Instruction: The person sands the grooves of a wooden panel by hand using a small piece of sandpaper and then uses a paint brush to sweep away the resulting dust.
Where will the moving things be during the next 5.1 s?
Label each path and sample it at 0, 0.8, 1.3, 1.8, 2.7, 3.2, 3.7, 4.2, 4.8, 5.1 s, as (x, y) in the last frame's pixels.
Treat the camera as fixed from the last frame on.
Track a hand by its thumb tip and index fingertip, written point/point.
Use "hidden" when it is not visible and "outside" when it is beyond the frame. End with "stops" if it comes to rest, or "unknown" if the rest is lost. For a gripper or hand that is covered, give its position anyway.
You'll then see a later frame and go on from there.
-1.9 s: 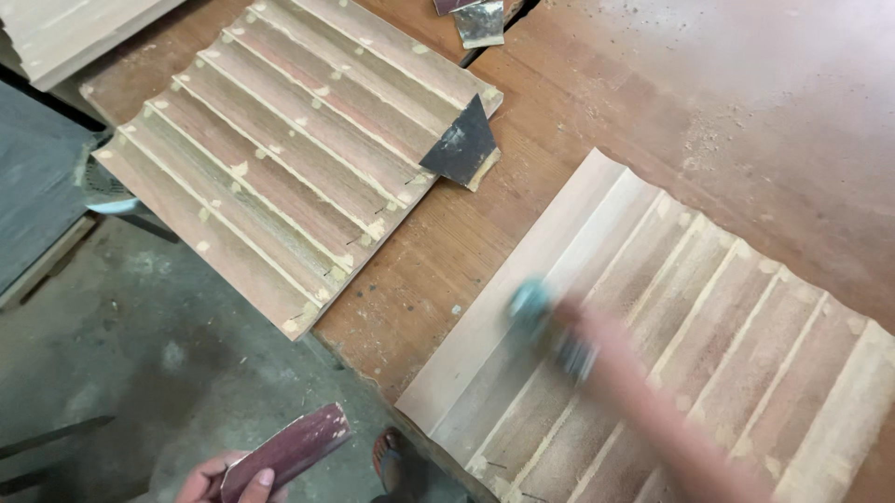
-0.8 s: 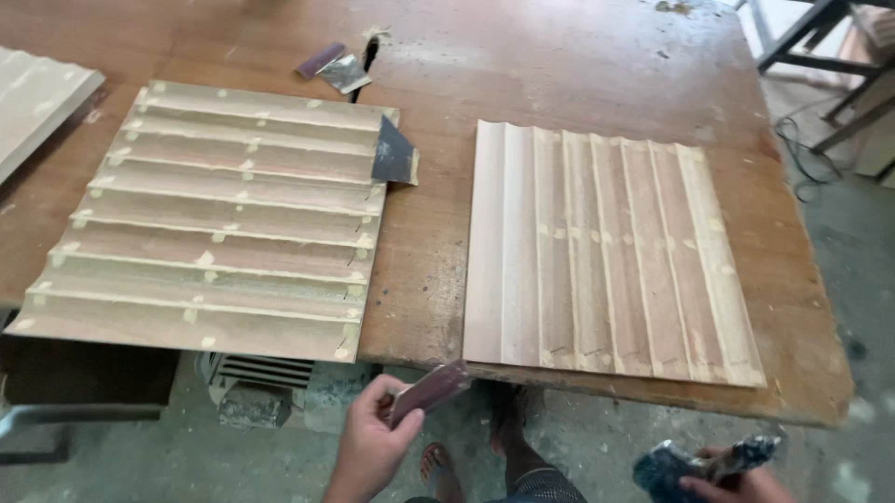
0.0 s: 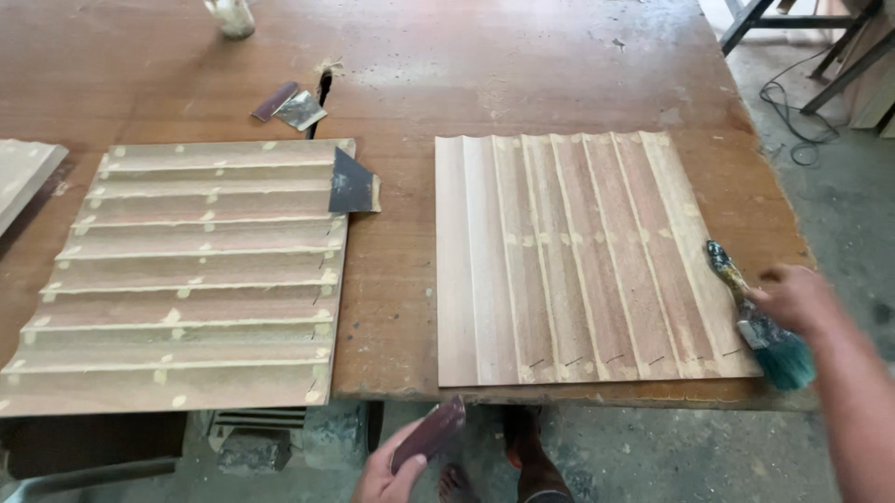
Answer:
folded maroon sandpaper piece: (428, 435) (488, 225) (486, 195) (480, 174) (481, 135) (482, 177) (480, 184) (474, 148) (479, 178) (482, 135)
left hand: (422, 456)/(434, 417) (497, 244)/(501, 215) (546, 203)/(497, 184) (541, 177)/(491, 158) (537, 150)/(491, 132) (542, 187)/(493, 158) (542, 194)/(491, 167) (527, 151)/(486, 138) (542, 184)/(489, 164) (536, 146)/(489, 133)
right hand: (734, 290)/(753, 282) (525, 197)/(540, 166) (510, 158)/(528, 137) stops

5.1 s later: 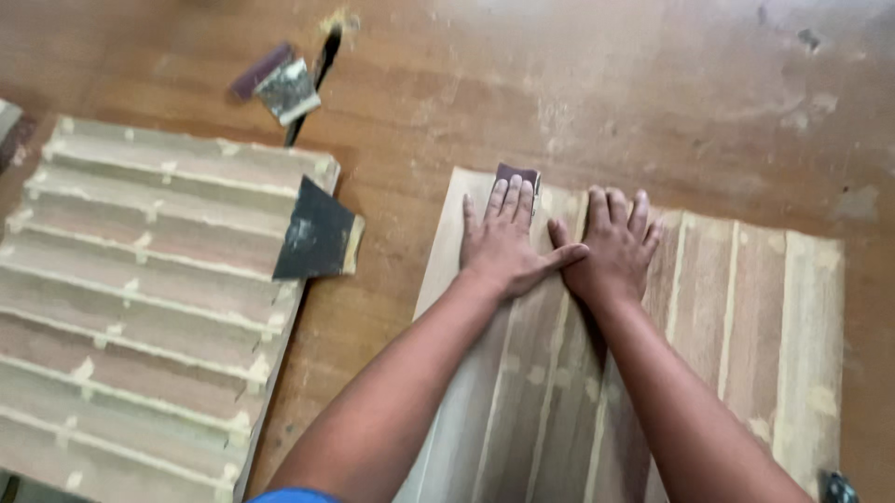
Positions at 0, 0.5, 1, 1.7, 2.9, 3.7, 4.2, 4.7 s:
folded maroon sandpaper piece: (513, 196) (506, 224) (480, 361) (491, 312) (491, 301) (498, 230) (494, 288) (495, 277)
left hand: (583, 259)/(526, 193) (582, 297)/(526, 221) (447, 252)/(424, 197) (459, 223)/(464, 189) stops
right hand: (551, 225)/(593, 194) (554, 225)/(591, 193) (501, 275)/(534, 228) (419, 326)/(480, 284) (440, 312)/(476, 267) (434, 265)/(487, 227) (423, 305)/(481, 254) (423, 290)/(486, 248)

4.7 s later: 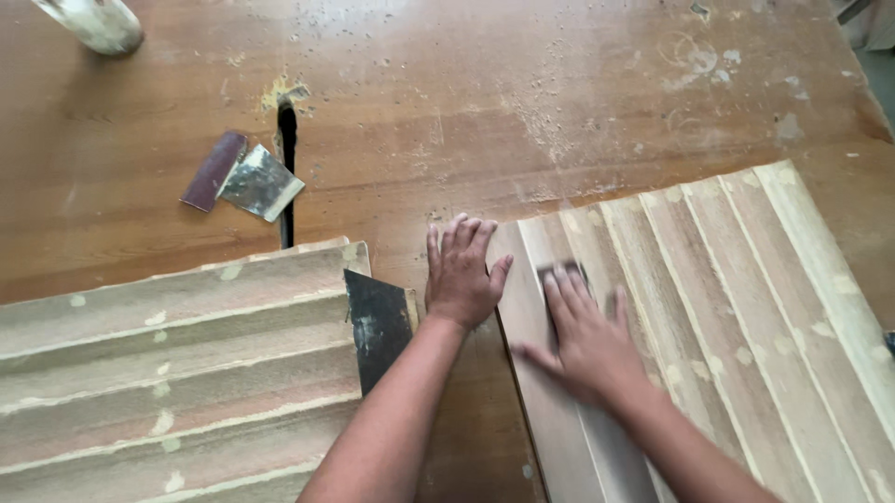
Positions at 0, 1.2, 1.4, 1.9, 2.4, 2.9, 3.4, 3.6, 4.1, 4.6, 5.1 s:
folded maroon sandpaper piece: (568, 295) (576, 328) (548, 242) (551, 237) (558, 268) (575, 308) (557, 250) (575, 303) (561, 261) (552, 236) (557, 268)
right hand: (509, 336)/(541, 271) (519, 384)/(547, 308) (497, 297)/(525, 234) (498, 301)/(529, 233) (511, 338)/(540, 259) (517, 367)/(552, 285) (511, 311)/(543, 243) (527, 347)/(554, 278) (516, 300)/(545, 243) (508, 281)/(540, 228) (511, 322)/(537, 250)

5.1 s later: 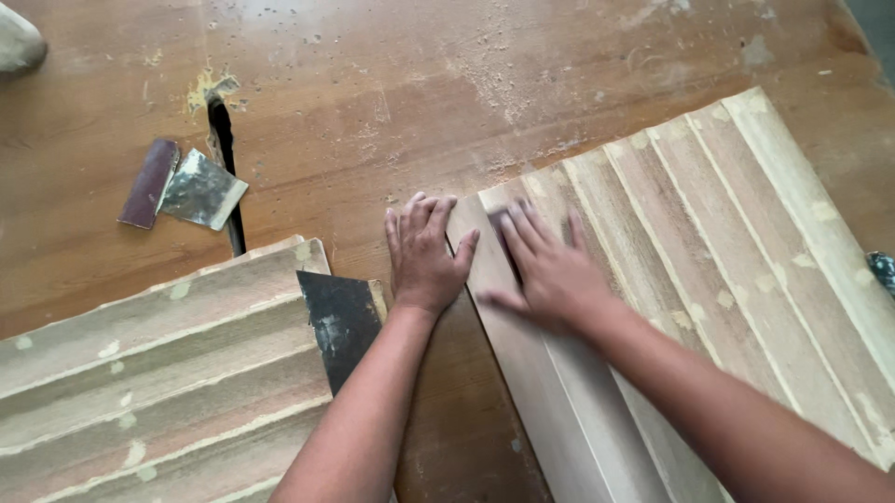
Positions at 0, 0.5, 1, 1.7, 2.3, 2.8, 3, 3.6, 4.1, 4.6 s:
folded maroon sandpaper piece: (522, 236) (518, 228) (573, 351) (541, 283) (496, 200) (565, 335) (509, 216) (511, 222) (525, 230) (538, 276)
right hand: (480, 298)/(500, 220) (475, 291)/(499, 216) (531, 424)/(550, 333) (495, 338)/(514, 260) (460, 254)/(485, 190) (523, 409)/(536, 316) (466, 275)/(488, 202) (472, 299)/(495, 225) (478, 306)/(502, 228) (493, 350)/(514, 257)

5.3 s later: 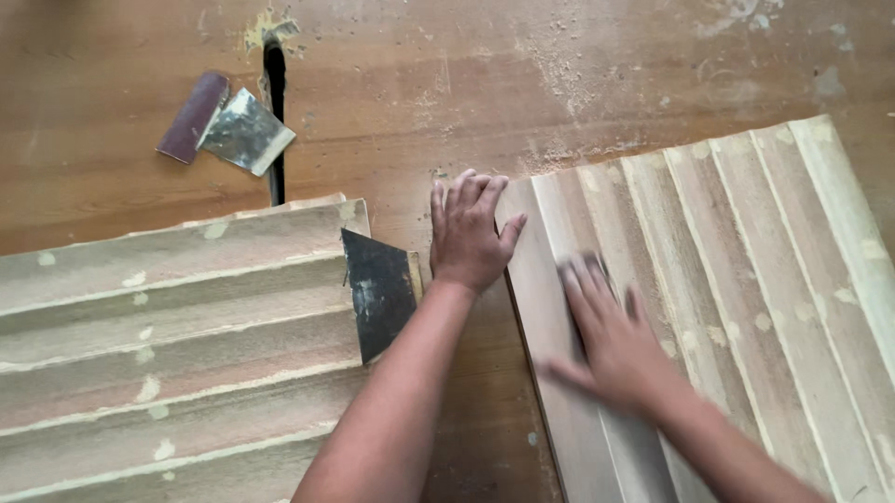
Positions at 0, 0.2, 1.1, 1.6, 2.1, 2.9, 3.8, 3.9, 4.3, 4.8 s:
folded maroon sandpaper piece: (589, 288) (565, 207) (586, 263) (590, 288) (645, 168) (752, 218) (672, 354) (639, 423) (623, 380) (650, 457)
left hand: (524, 220)/(507, 184) (524, 221)/(506, 184) (523, 221)/(505, 184) (521, 221)/(505, 185) (520, 220)/(504, 182) (657, 159)/(558, 108) outside/(652, 436) outside/(695, 471) (647, 432)/(623, 347) (762, 497)/(636, 412)
right hand: (534, 361)/(563, 263) (512, 282)/(543, 195) (527, 333)/(554, 249) (535, 348)/(562, 268) (639, 201)/(626, 149) (734, 254)/(729, 204) (717, 378)/(703, 330) (679, 441)/(654, 378) (660, 246)/(660, 205) (633, 183)/(643, 146)

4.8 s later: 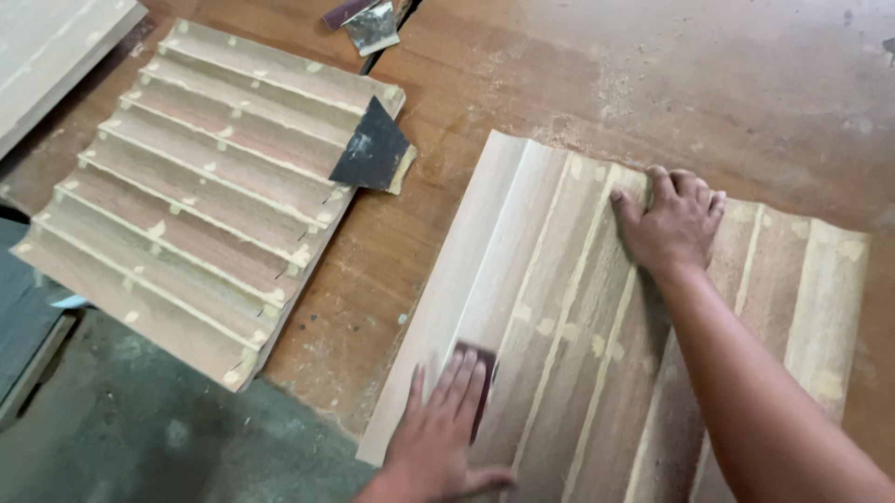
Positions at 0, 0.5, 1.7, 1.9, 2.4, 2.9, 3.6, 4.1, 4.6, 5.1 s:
folded maroon sandpaper piece: (466, 384) (493, 311) (533, 210) (475, 344) (522, 232) (531, 208) (491, 308) (511, 251) (499, 258) (514, 224)
left hand: (524, 470)/(486, 355) (546, 389)/(514, 268) (581, 298)/(543, 205) (502, 405)/(494, 320) (580, 309)/(540, 211) (597, 278)/(552, 188) (570, 386)/(513, 289) (597, 330)/(533, 243) (575, 329)/(524, 242) (597, 306)/(541, 214)

